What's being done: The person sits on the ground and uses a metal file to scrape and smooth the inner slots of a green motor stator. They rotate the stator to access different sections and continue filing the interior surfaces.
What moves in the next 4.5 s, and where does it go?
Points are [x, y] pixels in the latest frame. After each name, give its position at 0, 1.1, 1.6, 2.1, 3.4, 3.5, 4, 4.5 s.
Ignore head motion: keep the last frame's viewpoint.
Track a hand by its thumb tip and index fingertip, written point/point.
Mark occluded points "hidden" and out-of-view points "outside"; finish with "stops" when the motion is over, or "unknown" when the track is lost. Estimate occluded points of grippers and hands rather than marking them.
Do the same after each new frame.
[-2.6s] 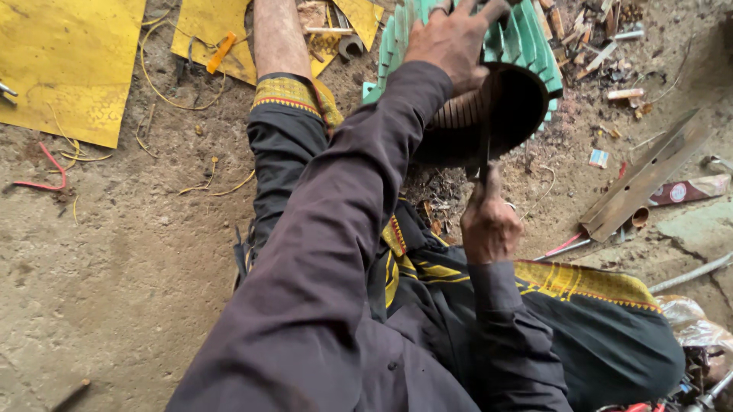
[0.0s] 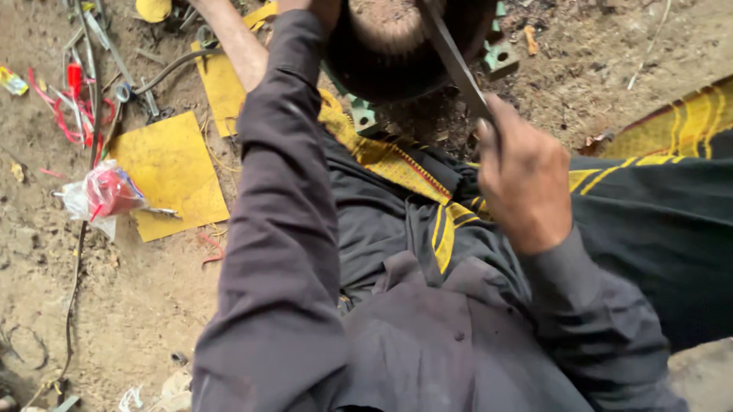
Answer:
flat serrated metal file blade: [455, 64] [426, 30] [418, 26] [411, 22] [419, 6] [418, 6] outside outside
right hand: [482, 128]/[485, 99] [438, 72]/[444, 44] [452, 16]/[451, 14] [432, 81]/[432, 51] [438, 57]/[441, 31] [434, 53]/[439, 28] [435, 29]/[432, 22] [442, 44]/[448, 23]

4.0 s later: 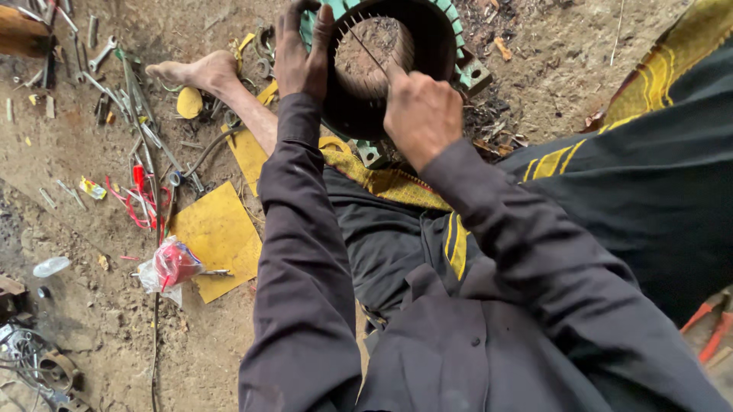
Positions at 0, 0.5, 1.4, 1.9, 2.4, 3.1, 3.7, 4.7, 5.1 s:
green finned motor stator: [383, 59] [385, 61] [384, 60] [382, 63] [382, 60] [374, 67] [346, 66] [356, 53] [359, 51]
flat serrated metal file blade: [376, 61] [382, 62] [372, 66] [430, 105] [435, 95] [452, 97] [498, 89] [498, 78] [449, 89]
left hand: [325, 17]/outside [324, 15]/outside [321, 17]/[311, 8] [323, 18]/[310, 1] [313, 9]/[299, 1] [303, 15]/outside [300, 39]/[277, 1] [281, 40]/[271, 19] [296, 42]/[288, 11]
right hand: [397, 79]/[394, 75] [400, 92]/[401, 75] [384, 85]/[384, 68] [450, 123]/[456, 118] [465, 128]/[462, 103] [466, 123]/[472, 103] [505, 109]/[514, 95] [525, 106]/[525, 91] [490, 118]/[490, 103]

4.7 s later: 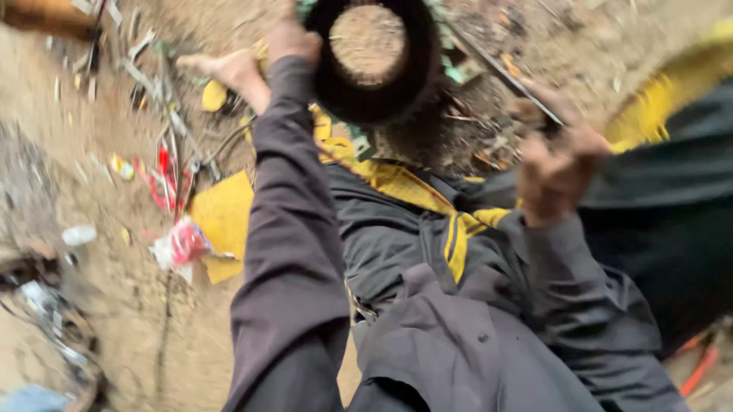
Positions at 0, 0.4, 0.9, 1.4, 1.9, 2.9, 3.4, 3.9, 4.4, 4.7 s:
green finned motor stator: [371, 50] [374, 48] [366, 52] [383, 50] [384, 46] [379, 48] [377, 46] [381, 49] [386, 49] [393, 46]
flat serrated metal file blade: [502, 73] [453, 82] [393, 113] [355, 73] [340, 67] [413, 154] [371, 91] [359, 74] [357, 66] [354, 58]
left hand: [300, 33]/[292, 13] [313, 35]/[308, 5] [307, 52]/outside [320, 41]/[317, 22] [318, 40]/[316, 24] [310, 46]/outside [306, 50]/outside [311, 46]/outside [317, 43]/[314, 18] [325, 39]/[323, 22]
right hand: [526, 103]/[527, 87] [491, 112]/[493, 97] [419, 128]/[416, 111] [373, 91]/[375, 73] [345, 81]/[341, 64] [430, 203]/[448, 193] [396, 113]/[397, 104] [384, 92]/[392, 98] [379, 89]/[386, 92] [381, 92]/[381, 82]

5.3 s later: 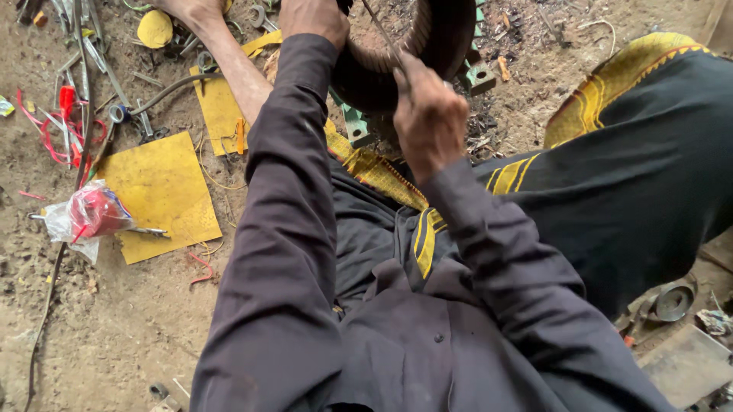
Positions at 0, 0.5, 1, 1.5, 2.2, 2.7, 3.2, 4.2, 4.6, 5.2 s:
green finned motor stator: [401, 37] [401, 37] [402, 35] [399, 32] [398, 30] [397, 22] [394, 13] [395, 12] [397, 20] [402, 19]
flat serrated metal file blade: [385, 37] [393, 40] [388, 37] [386, 25] [385, 20] [392, 26] [400, 29] [390, 23] [398, 34] [413, 58]
left hand: [331, 7]/[328, 1] [331, 3]/outside [330, 4]/outside outside [327, 0]/outside [316, 5]/outside [311, 7]/outside [317, 15]/outside [317, 17]/outside [316, 18]/outside
right hand: [400, 70]/[402, 51] [412, 82]/[417, 63] [404, 78]/[409, 59] [399, 54]/[401, 35] [401, 62]/[401, 42] [420, 68]/[422, 51] [427, 78]/[426, 53] [405, 58]/[404, 34] [398, 65]/[406, 47] [447, 96]/[443, 115]

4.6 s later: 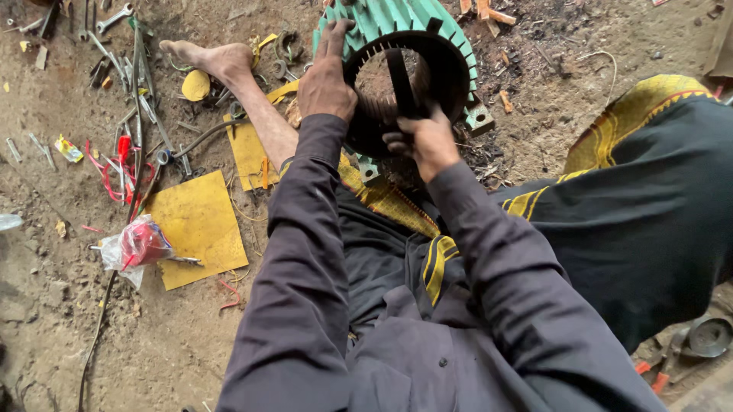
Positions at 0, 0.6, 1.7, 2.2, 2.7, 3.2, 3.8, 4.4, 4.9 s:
flat serrated metal file blade: [403, 92] [414, 118] [409, 117] [400, 120] [412, 111] [395, 100] [405, 100] [414, 98] [401, 92]
right hand: [403, 119]/[411, 102] [447, 150]/[445, 167] [435, 153]/[419, 160] [417, 153]/[412, 169] [433, 132]/[427, 144] [410, 116]/[398, 126] [422, 119]/[409, 128] [442, 115]/[440, 125] [428, 114]/[438, 132]

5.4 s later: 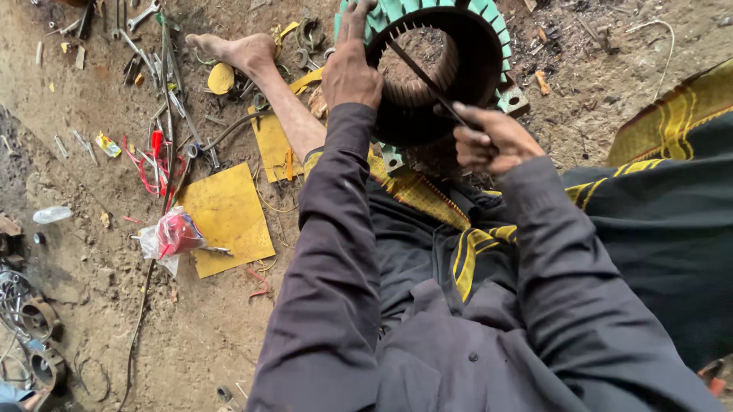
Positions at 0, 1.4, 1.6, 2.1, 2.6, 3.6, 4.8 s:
flat serrated metal file blade: [429, 84] [413, 77] [408, 80] [408, 76] [414, 77] [435, 102] [419, 78]
left hand: [351, 69]/[359, 1] [362, 60]/[359, 46] [360, 58]/[358, 47] [368, 64]/[360, 30] [366, 60]/[359, 15] [365, 50]/[363, 18] [378, 47]/[371, 52]
right hand: [459, 103]/[461, 117] [428, 88]/[437, 122] [419, 94]/[424, 123] [416, 89]/[421, 111] [434, 100]/[439, 121] [453, 129]/[452, 150] [443, 104]/[440, 124]

